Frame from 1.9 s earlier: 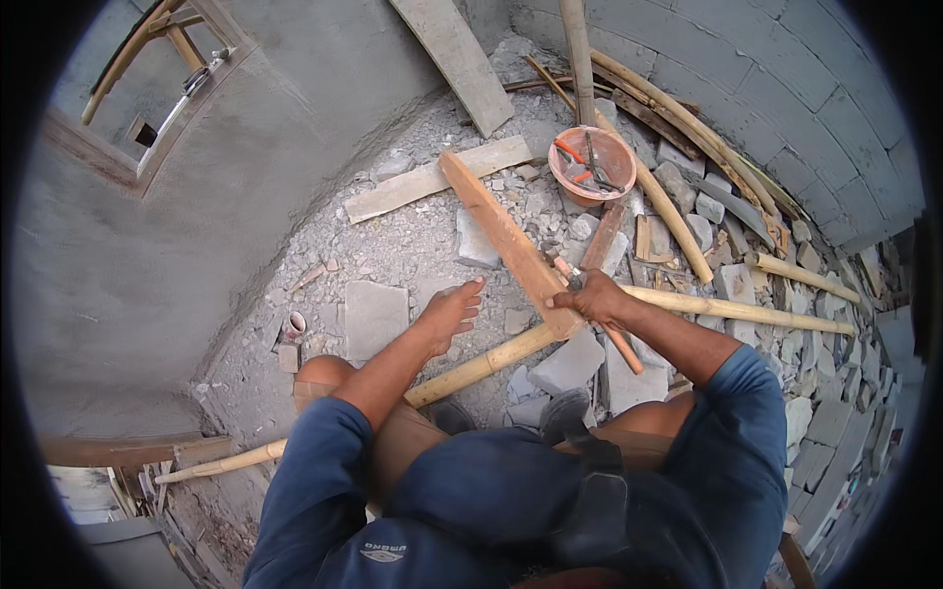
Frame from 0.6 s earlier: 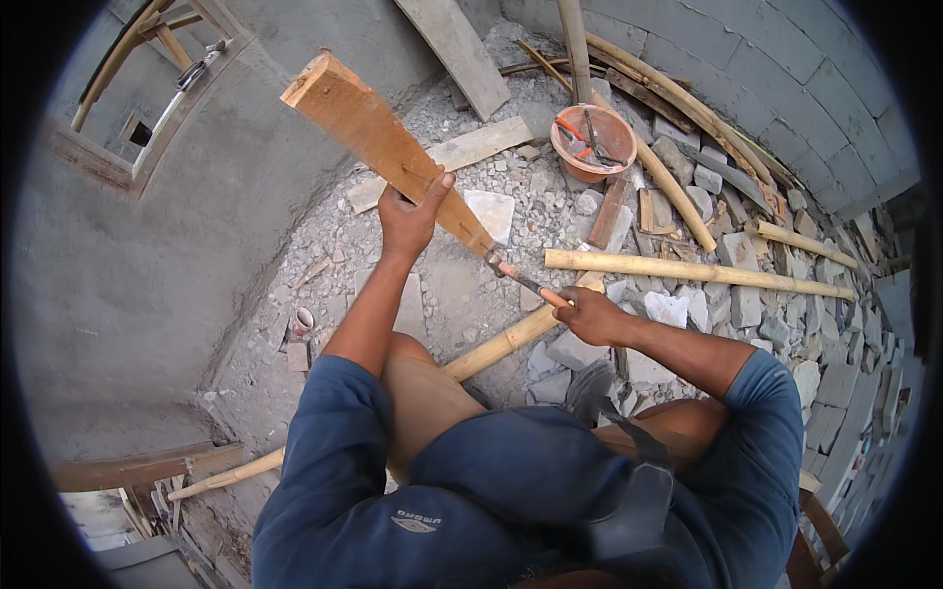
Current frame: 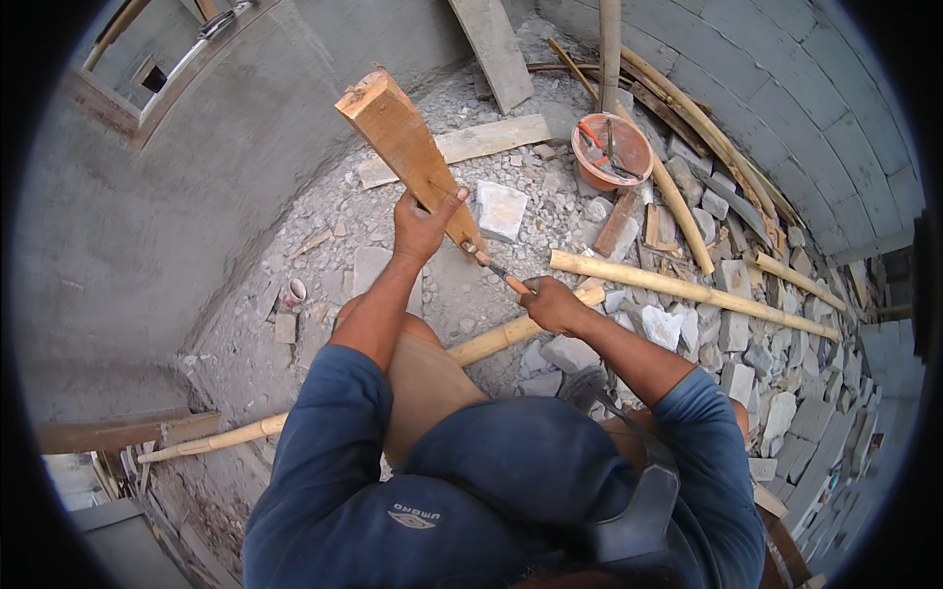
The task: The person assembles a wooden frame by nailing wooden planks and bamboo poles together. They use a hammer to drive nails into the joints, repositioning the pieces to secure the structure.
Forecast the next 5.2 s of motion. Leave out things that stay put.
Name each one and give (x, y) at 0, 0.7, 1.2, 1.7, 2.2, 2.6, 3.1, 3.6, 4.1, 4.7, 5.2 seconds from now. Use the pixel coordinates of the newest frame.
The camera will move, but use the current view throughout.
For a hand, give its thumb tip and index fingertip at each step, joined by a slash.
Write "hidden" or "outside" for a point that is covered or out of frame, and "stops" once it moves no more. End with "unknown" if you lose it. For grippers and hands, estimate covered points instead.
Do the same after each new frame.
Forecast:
orange-brown wooden plank: (420, 169) (408, 165) (426, 174) (412, 166) (419, 164) (436, 136) (471, 89) (491, 85) (493, 84) (474, 86) (462, 107)
claw hammer: (507, 277) (496, 276) (507, 274) (509, 266) (513, 268) (542, 257) (532, 221) (537, 223) (535, 222) (525, 220) (523, 201)
left hand: (464, 193)/(449, 186) (375, 55)/(346, 51) (395, 49)/(377, 63) (368, 54)/(353, 65) (366, 54)/(352, 69) (387, 8)/(370, 27) outside outside outside outside outside
right hand: (521, 301)/(526, 303) (513, 307)/(523, 302) (536, 301)/(548, 298) (533, 295)/(551, 297) (536, 300)/(548, 304) (567, 293)/(587, 297) (545, 253)/(565, 260) (551, 254)/(570, 266) (546, 252)/(565, 261) (534, 246)/(547, 259) (540, 230)/(564, 245)

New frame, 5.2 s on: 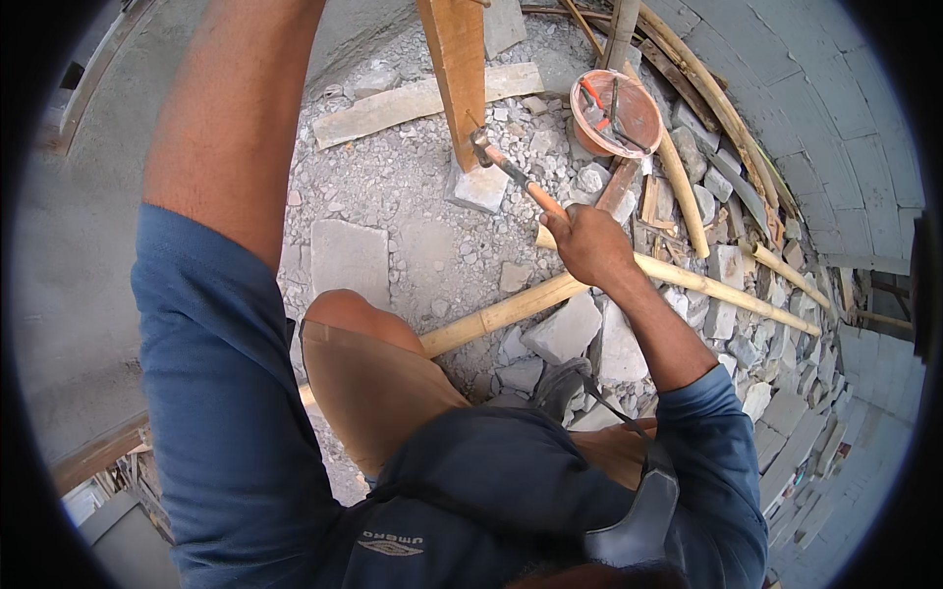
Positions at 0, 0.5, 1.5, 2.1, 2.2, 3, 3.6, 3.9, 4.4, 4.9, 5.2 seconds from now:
orange-brown wooden plank: (458, 62) (482, 46) (479, 39) (475, 53) (465, 34) (476, 38) (453, 33) (468, 30) (501, 34) (497, 58) (500, 82)
claw hammer: (523, 180) (540, 196) (544, 181) (534, 214) (528, 190) (536, 184) (542, 217) (604, 146) (617, 52) (595, 150) (592, 144)
right hand: (542, 219)/(567, 237) (550, 237)/(568, 253) (564, 216)/(587, 230) (540, 234)/(557, 248) (543, 232)/(561, 245) (552, 225)/(569, 236) (555, 256)/(569, 265) (613, 204)/(627, 218) (620, 119)/(631, 148) (618, 211)/(630, 223) (615, 207)/(637, 231)

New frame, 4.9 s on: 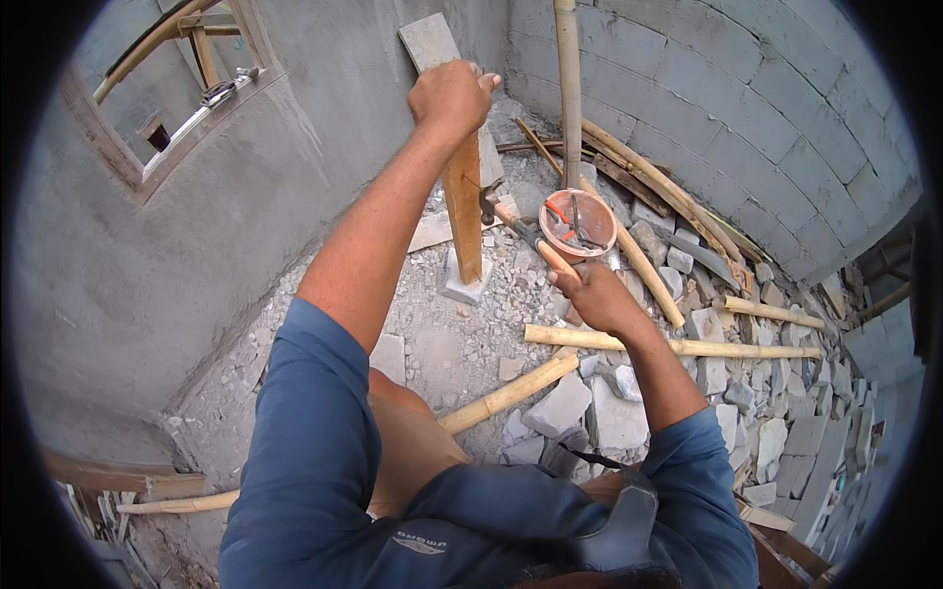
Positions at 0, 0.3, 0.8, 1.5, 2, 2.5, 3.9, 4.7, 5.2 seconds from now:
orange-brown wooden plank: (463, 191) (467, 206) (451, 175) (457, 203) (455, 191) (473, 200) (476, 207) (488, 210) (474, 202)
claw hammer: (533, 240) (529, 236) (507, 295) (523, 226) (509, 229) (529, 233) (538, 240) (533, 248) (529, 228)
left hand: (496, 78)/(474, 90) (509, 84)/(484, 93) (454, 64)/(432, 75) (478, 72)/(456, 80) (465, 64)/(445, 75) (492, 63)/(477, 67) (488, 73)/(483, 77) (506, 55)/(500, 60) (477, 67)/(468, 66)
right hand: (554, 275)/(571, 286) (550, 271)/(575, 288) (510, 321)/(521, 330) (549, 260)/(572, 276) (527, 263)/(550, 282) (544, 270)/(565, 292) (553, 278)/(577, 295) (560, 283)/(576, 286) (543, 283)/(557, 297)

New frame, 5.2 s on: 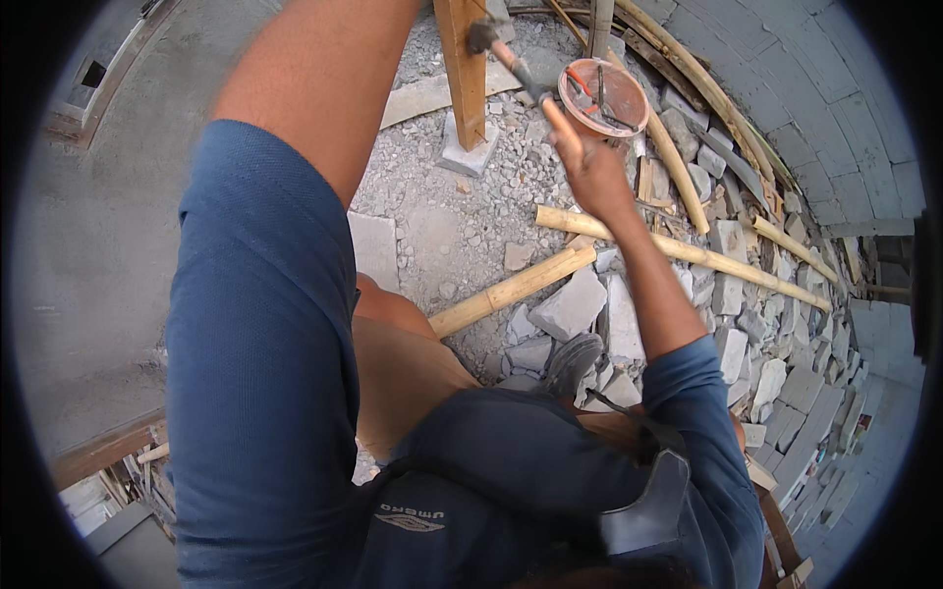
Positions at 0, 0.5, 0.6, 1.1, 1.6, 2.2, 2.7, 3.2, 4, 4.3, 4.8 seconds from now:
orange-brown wooden plank: (463, 59) (393, 36) (387, 40) (425, 40) (496, 104) (456, 143) (592, 50) (473, 39) (450, 55) (451, 54) (467, 40)
claw hammer: (536, 91) (505, 164) (505, 132) (539, 23) (550, 59) (539, 186) (658, 107) (554, 41) (548, 94) (564, 73) (572, 56)
left hand: outside outside outside outside outside (165, 144)/(192, 132) (296, 142)/(306, 135) outside outside outside outside
right hand: (554, 160)/(570, 178) (514, 203)/(531, 219) (517, 179)/(534, 198) (557, 92)/(580, 116) (544, 92)/(561, 115) (553, 146)/(523, 143) (572, 100)/(574, 68) (481, 92)/(488, 61) (593, 147)/(590, 131) (615, 127)/(611, 114) (621, 124)/(619, 85)

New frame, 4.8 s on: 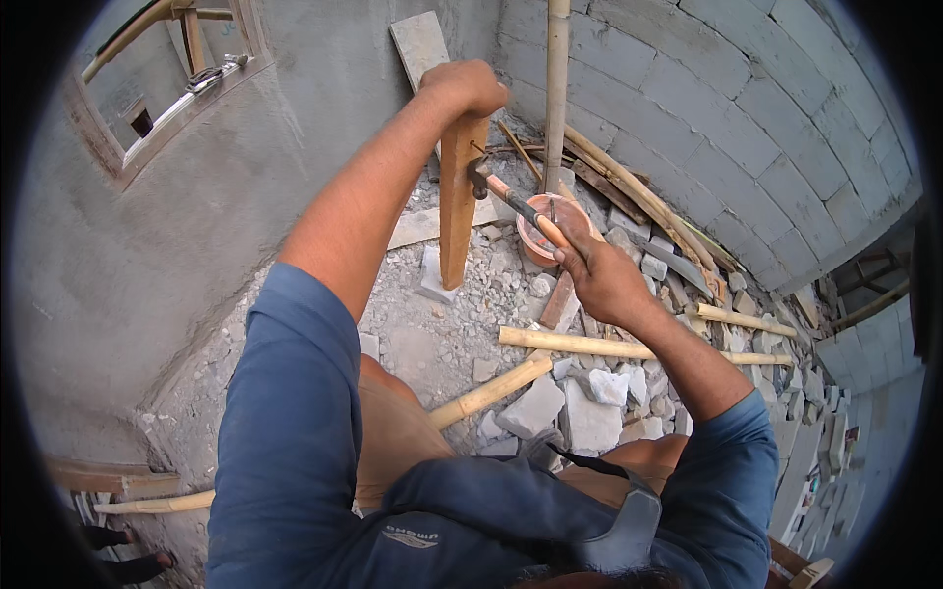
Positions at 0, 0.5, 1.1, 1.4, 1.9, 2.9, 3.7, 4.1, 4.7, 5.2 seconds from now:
orange-brown wooden plank: (458, 194) (464, 197) (449, 198) (473, 202) (441, 185) (491, 243) (406, 253) (469, 251) (488, 270) (568, 331)
claw hammer: (529, 214) (531, 211) (535, 214) (543, 231) (492, 310) (566, 233) (619, 401) (577, 382) stops
long bamboo pole: (448, 414) (448, 414) (448, 414) (448, 414) (448, 414) (448, 414) (448, 414) (448, 414) (448, 414) (428, 413)
left hand: (495, 92)/(473, 89) (502, 84)/(480, 85) (494, 90)/(473, 88) (525, 97)/(496, 93) (464, 79)/(438, 76) (566, 166)/(532, 160) (327, 159)/(352, 120) unknown
right hand: (560, 260)/(561, 231) (562, 247)/(575, 243) (570, 243)/(597, 256) (571, 269)/(591, 279) (509, 333)/(527, 341) (553, 253)/(565, 251) (608, 404)/(616, 372) (489, 331)/(518, 279) (525, 334)/(536, 304) (579, 371)/(588, 366)

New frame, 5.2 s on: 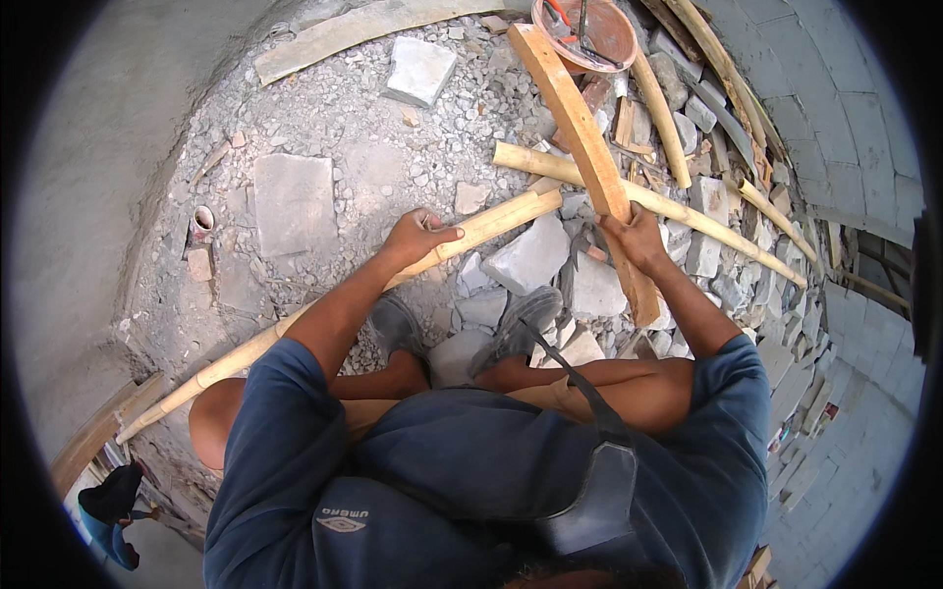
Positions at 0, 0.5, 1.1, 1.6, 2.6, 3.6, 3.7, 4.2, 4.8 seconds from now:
orange-brown wooden plank: (592, 162) (593, 142) (568, 108) (531, 113) (479, 184) (494, 203) (496, 203) (487, 182) (488, 182)
long bamboo pole: (380, 278) (365, 275) (222, 390) (220, 389) (367, 273) (410, 281) (410, 281) (383, 272) (376, 281)
left hand: (452, 233)/(439, 222) (441, 265)/(424, 230) (454, 266)/(430, 250) (431, 275)/(405, 263) (376, 288)/(354, 265) (380, 261)/(372, 262) (381, 261)/(373, 262) (389, 265)/(372, 263) (385, 249)/(375, 232)
right hand: (600, 220)/(611, 213) (595, 202)/(609, 195) (595, 185)/(591, 171) (548, 206)/(552, 186) (500, 263)/(524, 238) (507, 269)/(525, 245) (507, 268)/(525, 244) (512, 268)/(529, 238) (500, 256)/(526, 226)

